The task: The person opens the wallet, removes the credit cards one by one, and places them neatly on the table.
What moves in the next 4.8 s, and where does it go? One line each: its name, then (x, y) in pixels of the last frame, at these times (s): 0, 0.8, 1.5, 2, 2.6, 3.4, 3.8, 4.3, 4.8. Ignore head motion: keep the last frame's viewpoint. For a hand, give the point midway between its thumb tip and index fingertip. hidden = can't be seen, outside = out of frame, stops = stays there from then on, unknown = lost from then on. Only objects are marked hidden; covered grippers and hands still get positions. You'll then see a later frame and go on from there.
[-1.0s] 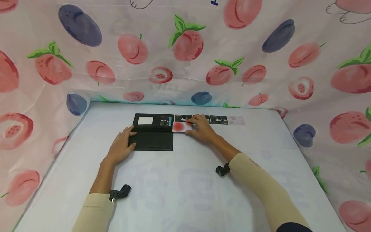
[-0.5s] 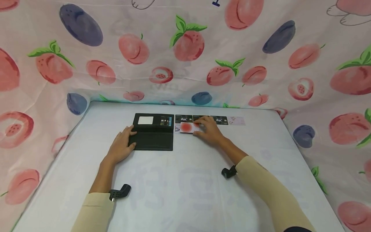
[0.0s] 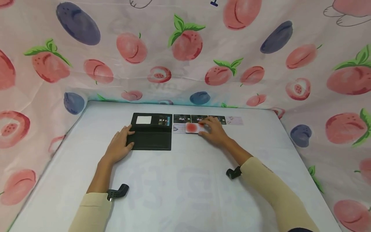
white card with red circle: (195, 128) (201, 130) stops
right hand: (199, 128) (206, 129) (207, 129) (207, 128) (190, 121) (173, 119) (168, 119) (162, 119) (162, 119)

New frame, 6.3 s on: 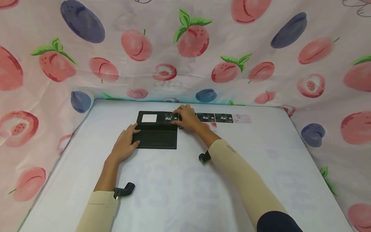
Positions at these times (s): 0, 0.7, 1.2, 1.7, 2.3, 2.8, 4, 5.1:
black VIP card: (170, 117) (176, 119) (181, 122) (187, 125) (194, 126) (199, 127) (218, 126) (227, 128)
right hand: (173, 118) (180, 119) (185, 121) (191, 123) (198, 124) (203, 125) (222, 126) (231, 127)

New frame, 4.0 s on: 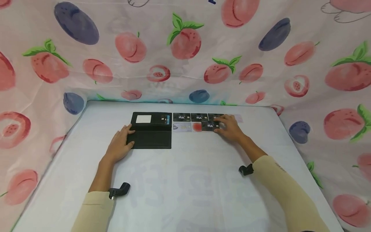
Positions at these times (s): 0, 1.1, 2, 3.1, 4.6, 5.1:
black VIP card: (211, 126) (220, 127) (219, 127) hidden (219, 127) (219, 127)
right hand: (215, 125) (224, 127) (224, 126) (202, 121) (170, 118) (166, 117)

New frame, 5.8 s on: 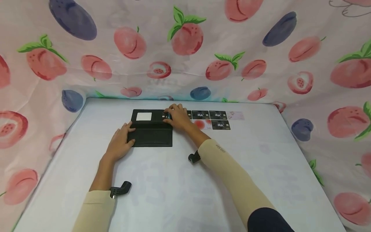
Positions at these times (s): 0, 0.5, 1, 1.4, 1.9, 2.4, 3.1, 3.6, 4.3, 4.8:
plain black chip card: (163, 116) (165, 116) (166, 116) (168, 116) (173, 117) (179, 118) (187, 122) (196, 122) (213, 124) (221, 124)
right hand: (165, 116) (169, 115) (167, 115) (170, 115) (176, 115) (182, 117) (190, 120) (200, 121) (217, 123) (225, 123)

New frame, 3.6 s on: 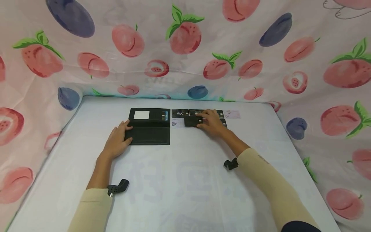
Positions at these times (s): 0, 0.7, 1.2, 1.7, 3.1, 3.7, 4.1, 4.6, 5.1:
plain black chip card: (194, 121) (210, 123) (218, 123) (226, 124) (235, 124) stops
right hand: (198, 120) (214, 121) (222, 122) (230, 123) (240, 124) (240, 123) (240, 122) (227, 122) (214, 124)

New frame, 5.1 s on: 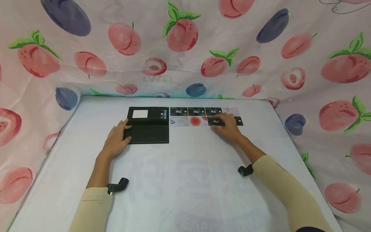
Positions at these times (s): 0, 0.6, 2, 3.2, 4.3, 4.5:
black VIP card: (161, 114) (161, 114) (161, 114) (161, 114) (166, 113) (170, 114)
right hand: (213, 122) (193, 119) (165, 112) (162, 113) (171, 112) (173, 113)

